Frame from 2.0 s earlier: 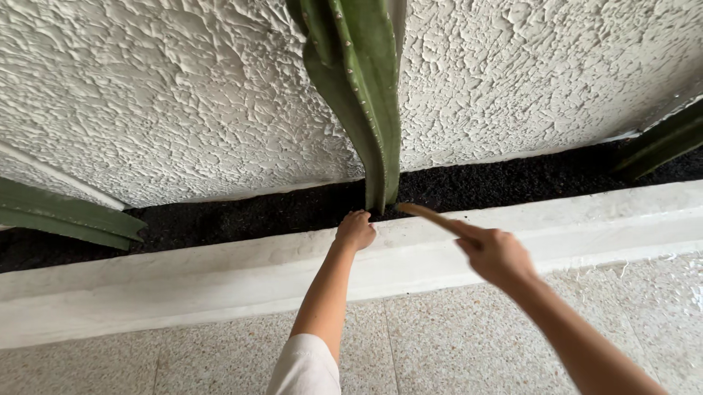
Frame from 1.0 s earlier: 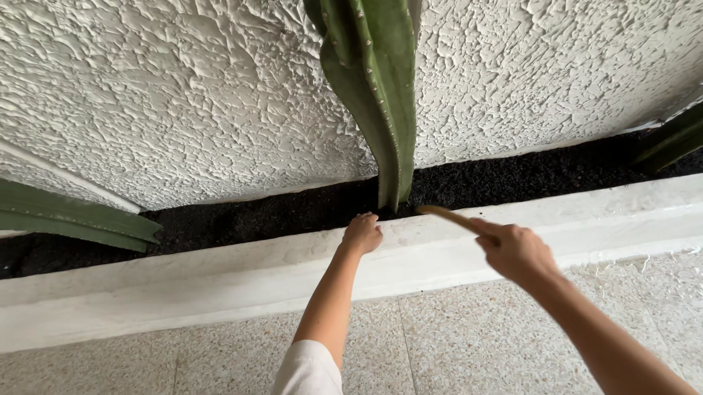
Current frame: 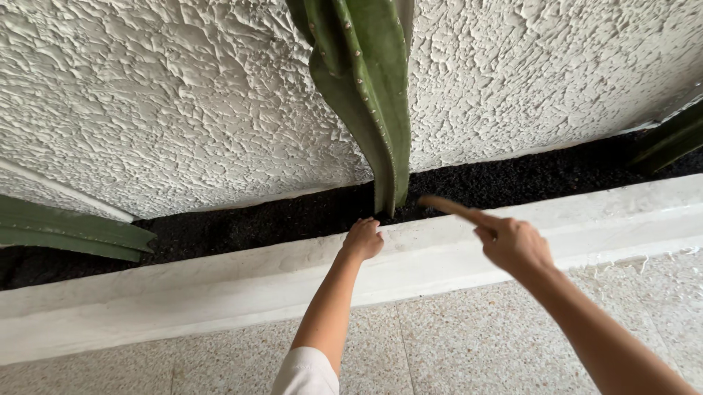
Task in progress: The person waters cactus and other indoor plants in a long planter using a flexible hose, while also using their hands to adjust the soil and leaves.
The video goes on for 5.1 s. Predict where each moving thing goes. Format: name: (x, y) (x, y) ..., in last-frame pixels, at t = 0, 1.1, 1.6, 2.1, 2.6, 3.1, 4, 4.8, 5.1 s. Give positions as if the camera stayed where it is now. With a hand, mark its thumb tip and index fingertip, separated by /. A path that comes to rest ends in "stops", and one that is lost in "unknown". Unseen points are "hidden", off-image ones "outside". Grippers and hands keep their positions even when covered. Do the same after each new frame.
tan flexible hose: (460, 211) (455, 205) (438, 237) (412, 236) (369, 219) (355, 227) (380, 227) (290, 234) (315, 233)
left hand: (378, 231)/(375, 222) (376, 234)/(373, 223) (376, 237)/(372, 225) (359, 239)/(354, 226) (301, 243)/(282, 226) (285, 234)/(253, 230) (340, 216)/(340, 207) (238, 225)/(206, 225) (283, 219)/(248, 220)
right hand: (475, 231)/(457, 202) (469, 225)/(447, 193) (461, 260)/(454, 240) (437, 260)/(433, 240) (391, 245)/(390, 221) (379, 251)/(380, 229) (414, 255)/(413, 233) (314, 251)/(316, 234) (336, 248)/(338, 230)

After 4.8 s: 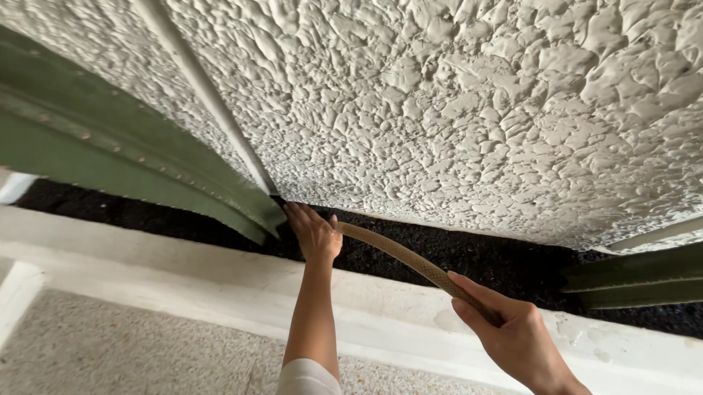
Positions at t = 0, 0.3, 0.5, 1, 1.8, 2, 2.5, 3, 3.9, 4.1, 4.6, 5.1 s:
tan flexible hose: (424, 267) (454, 275) (486, 277) (500, 281) (565, 298) (589, 309) (577, 307) (577, 315) (674, 346) (674, 367) (660, 369) (686, 359)
left hand: (334, 214)/(300, 201) (392, 229)/(351, 215) (441, 248)/(396, 223) (412, 275)/(402, 275) (514, 298)/(514, 272) (530, 283)/(526, 270) (473, 235)/(466, 246) (478, 238)/(473, 236) (540, 251)/(542, 245) (527, 272)/(522, 268) (506, 254)/(511, 255) (473, 242)/(456, 238)
right hand: (455, 304)/(457, 279) (483, 309)/(485, 284) (516, 315)/(520, 289) (533, 324)/(537, 297) (602, 349)/(612, 326) (631, 371)/(635, 338) (617, 361)/(624, 333) (623, 374)/(622, 344) outside outside outside/(696, 393) outside

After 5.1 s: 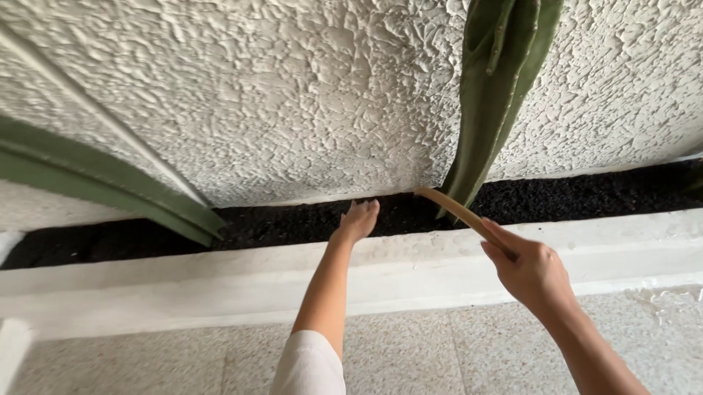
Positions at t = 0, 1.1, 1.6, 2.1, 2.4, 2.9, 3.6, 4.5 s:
tan flexible hose: (469, 217) (329, 156) (219, 110) (173, 70) (184, 74) (184, 47) (191, 33) (196, 35)
left hand: (379, 203)/(374, 206) (252, 228)/(241, 224) (138, 153)/(68, 138) (135, 108)/(153, 126) (126, 100)/(137, 116) (141, 93)/(148, 122) (144, 83)/(149, 104) (158, 105)/(130, 107)
right hand: (487, 246)/(487, 223) (361, 181)/(352, 156) (268, 143)/(261, 116) (238, 100)/(231, 77) (248, 105)/(246, 79) (250, 78)/(252, 58) (266, 63)/(263, 43) (264, 65)/(258, 44)

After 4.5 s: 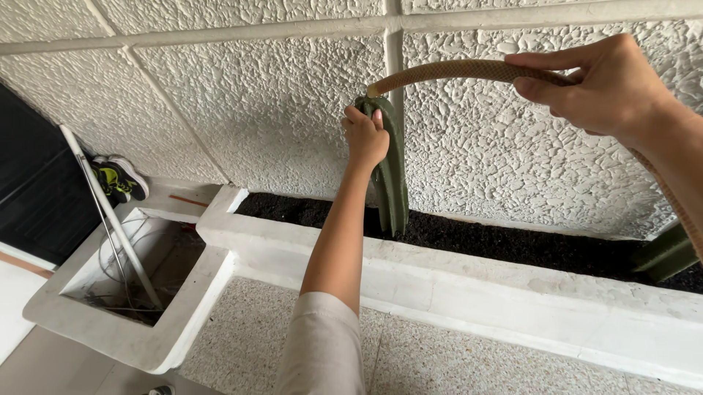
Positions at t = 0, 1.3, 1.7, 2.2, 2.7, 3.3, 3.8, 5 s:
tan flexible hose: (472, 68) (455, 157) (463, 157) (482, 103) (473, 79) (479, 111) (468, 181) (450, 234)
left hand: (377, 112)/(356, 110) (390, 199)/(385, 206) (393, 208)/(384, 210) (362, 140)/(354, 156) (369, 102)/(371, 113) (357, 126)/(372, 137) (396, 209)/(395, 221) (413, 231)/(413, 233)
right hand: (523, 95)/(517, 78) (479, 172)/(472, 159) (488, 174)/(484, 161) (527, 128)/(523, 112) (522, 110)/(518, 93) (511, 136)/(511, 119) (491, 201)/(485, 189) (472, 257)/(465, 236)

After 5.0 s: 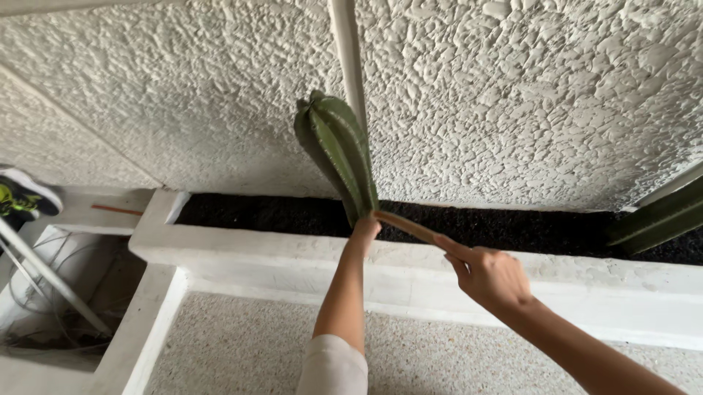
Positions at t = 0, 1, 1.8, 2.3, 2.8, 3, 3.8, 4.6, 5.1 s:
tan flexible hose: (422, 233) (392, 248) (399, 245) (427, 228) (437, 232) (425, 233) (520, 202) (535, 199) (473, 210)
left hand: (378, 222)/(378, 223) (352, 261)/(349, 247) (355, 258)/(350, 245) (350, 257)/(344, 244) (346, 251)/(342, 240) (354, 251)/(352, 239) (437, 196)/(446, 194) (417, 181)/(417, 191) (398, 208)/(394, 213)
right hand: (450, 256)/(439, 233) (408, 260)/(396, 244) (415, 255)/(402, 237) (444, 237)/(418, 222) (461, 247)/(461, 249) (441, 246)/(422, 224) (555, 235)/(546, 203) (564, 229)/(552, 195) (504, 239)/(495, 215)

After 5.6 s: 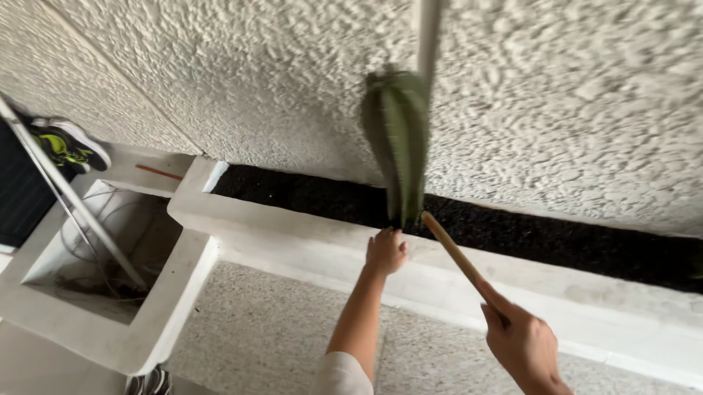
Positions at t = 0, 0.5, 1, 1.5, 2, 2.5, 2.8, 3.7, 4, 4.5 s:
tan flexible hose: (461, 261) (414, 257) (370, 229) (359, 229) (359, 235) (385, 230) (401, 228) (405, 239) (403, 241) (398, 236)
left hand: (401, 245)/(397, 235) (373, 229)/(365, 220) (366, 243)/(354, 226) (331, 210)/(332, 210) (290, 198)/(260, 191) (300, 215)/(285, 213) (363, 234)/(344, 217) (373, 210)/(374, 210) (382, 208)/(384, 205) (379, 212)/(377, 207)
right hand: (487, 310)/(484, 282) (431, 293)/(433, 274) (390, 258)/(391, 236) (377, 259)/(381, 237) (378, 266)/(383, 246) (406, 264)/(412, 243) (422, 264)/(430, 244) (421, 273)/(425, 250) (419, 276)/(424, 251) (411, 268)/(416, 244)

